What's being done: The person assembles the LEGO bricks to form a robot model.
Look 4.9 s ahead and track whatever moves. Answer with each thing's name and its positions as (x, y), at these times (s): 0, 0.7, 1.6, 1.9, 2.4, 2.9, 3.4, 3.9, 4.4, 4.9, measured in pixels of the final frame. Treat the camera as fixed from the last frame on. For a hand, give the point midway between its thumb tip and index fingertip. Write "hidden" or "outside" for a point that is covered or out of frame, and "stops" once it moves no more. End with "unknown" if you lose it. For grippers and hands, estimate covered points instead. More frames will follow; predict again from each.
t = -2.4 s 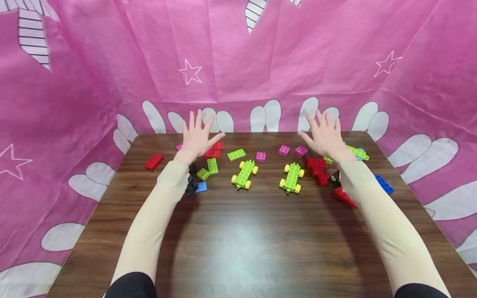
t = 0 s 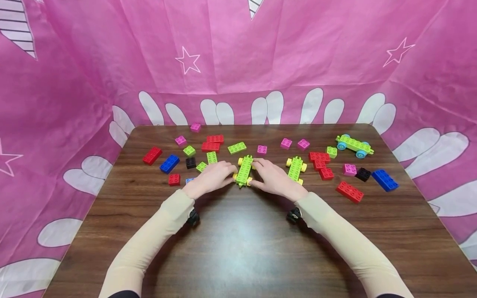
left hand: (240, 178) (244, 185) (247, 188) stops
right hand: (255, 174) (257, 178) (263, 188) (264, 182) (269, 157) (271, 147) (270, 149) stops

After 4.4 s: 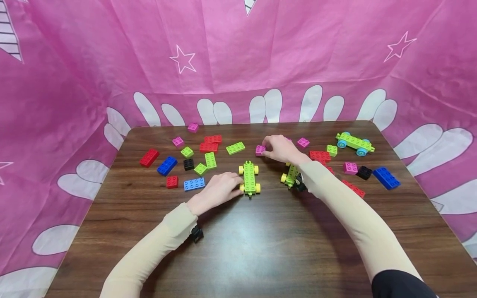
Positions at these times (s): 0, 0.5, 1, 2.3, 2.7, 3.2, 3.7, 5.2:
pink square brick: (260, 151) (260, 152) (258, 155) (254, 166) (251, 168) stops
right hand: (267, 150) (267, 152) (266, 155) (262, 166) (258, 168) (255, 169) stops

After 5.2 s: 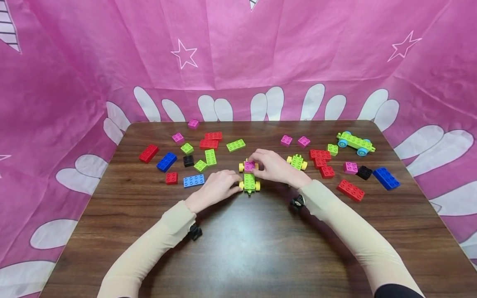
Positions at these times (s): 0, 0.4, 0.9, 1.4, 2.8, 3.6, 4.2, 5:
right hand: (254, 168) (254, 168) (254, 168) (254, 168) (257, 167) (257, 167) (256, 167) (255, 147)

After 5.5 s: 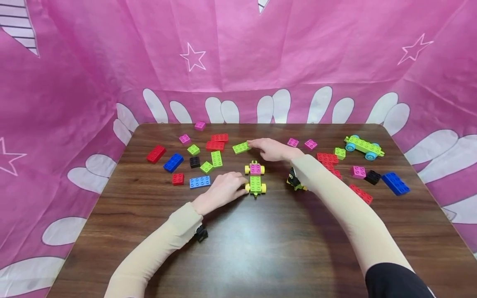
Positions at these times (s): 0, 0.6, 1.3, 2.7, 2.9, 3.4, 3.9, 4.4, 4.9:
lime green rectangular plate: (241, 147) (251, 150) (261, 155) (267, 159) (269, 159) (272, 160) (268, 163) (260, 165) (256, 167)
right hand: (258, 148) (264, 151) (272, 156) (272, 160) (273, 160) (276, 161) (273, 164) (266, 167) (261, 168)

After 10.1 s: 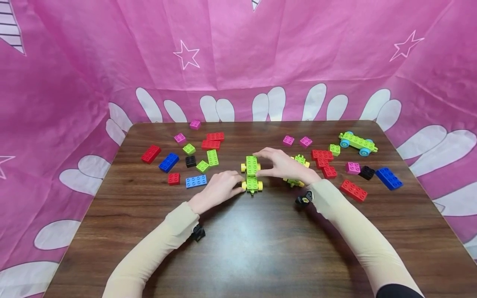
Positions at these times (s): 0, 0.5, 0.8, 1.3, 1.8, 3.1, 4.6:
red square brick: (329, 172) (329, 172) (329, 172) (329, 172) (329, 172) (328, 175) (302, 158)
right hand: (259, 166) (260, 165) (264, 163) (287, 157) (319, 158) (338, 177) (310, 160)

